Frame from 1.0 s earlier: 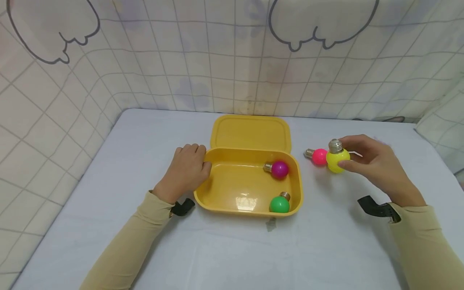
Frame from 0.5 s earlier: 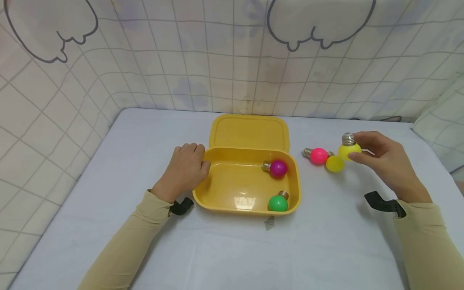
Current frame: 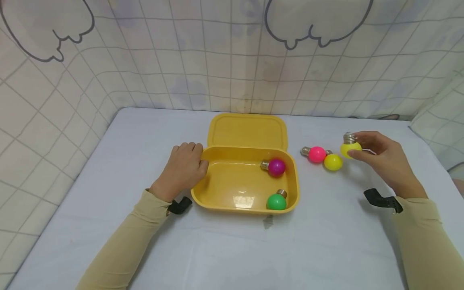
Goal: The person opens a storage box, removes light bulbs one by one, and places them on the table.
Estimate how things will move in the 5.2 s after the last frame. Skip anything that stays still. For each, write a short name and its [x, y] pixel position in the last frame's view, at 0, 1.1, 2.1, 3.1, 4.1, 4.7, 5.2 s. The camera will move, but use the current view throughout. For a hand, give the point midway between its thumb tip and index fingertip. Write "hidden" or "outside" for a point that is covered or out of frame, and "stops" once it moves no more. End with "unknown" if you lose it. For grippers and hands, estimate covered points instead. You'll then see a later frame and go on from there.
yellow light bulb: [351, 147] [343, 149] [338, 148] [335, 151] stops
right hand: [346, 144] [336, 146] [331, 145] [340, 142] [326, 158] [315, 168] [302, 173]

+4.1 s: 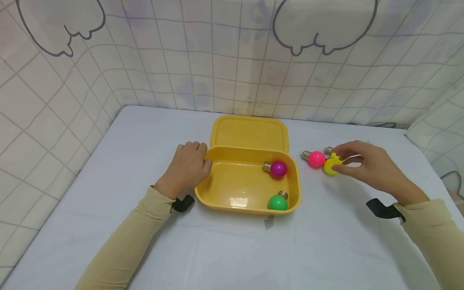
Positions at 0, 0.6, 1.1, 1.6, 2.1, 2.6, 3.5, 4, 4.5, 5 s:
green light bulb: [278, 202] [278, 202] [278, 202] [278, 202] [278, 202] [278, 202] [276, 204] [271, 203] [267, 202] [264, 202]
right hand: [327, 161] [317, 170] [304, 175] [287, 178] [274, 188] [269, 191] [269, 200] [265, 202] [261, 204] [258, 203]

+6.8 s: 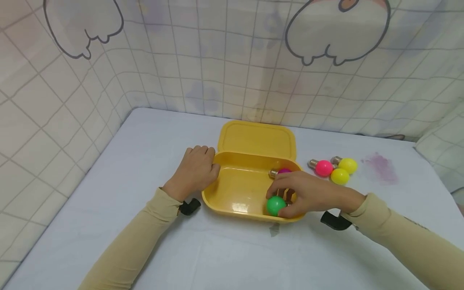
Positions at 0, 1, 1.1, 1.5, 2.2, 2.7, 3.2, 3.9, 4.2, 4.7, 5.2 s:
green light bulb: [276, 205] [289, 200] [290, 200] [298, 195] [321, 183] [340, 172] [351, 166] [357, 166] [358, 169] [360, 172] [362, 176]
right hand: [271, 206] [285, 199] [286, 198] [294, 192] [317, 179] [336, 167] [346, 161] [354, 162] [355, 165] [355, 169] [356, 173]

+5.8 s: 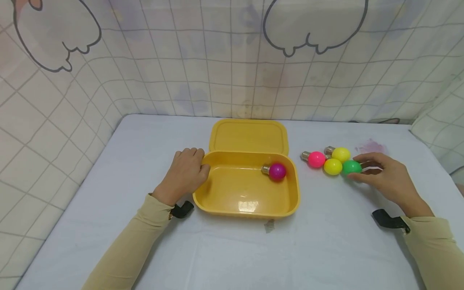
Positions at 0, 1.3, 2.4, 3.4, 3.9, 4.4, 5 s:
right hand: [346, 167] [346, 167] [323, 157] [283, 164] [270, 167] [266, 172] [266, 180]

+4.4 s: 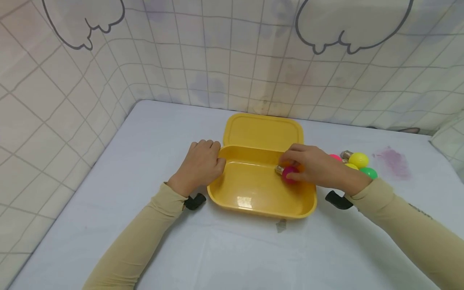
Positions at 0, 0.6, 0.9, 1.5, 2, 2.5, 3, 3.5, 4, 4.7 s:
purple light bulb: [289, 174] [290, 177] [291, 180] [291, 186] [292, 188] [297, 187] [306, 184] [315, 180] [324, 177] [333, 171]
right hand: [281, 171] [281, 180] [280, 183] [279, 190] [281, 191] [287, 189] [296, 186] [306, 181] [316, 177] [326, 172]

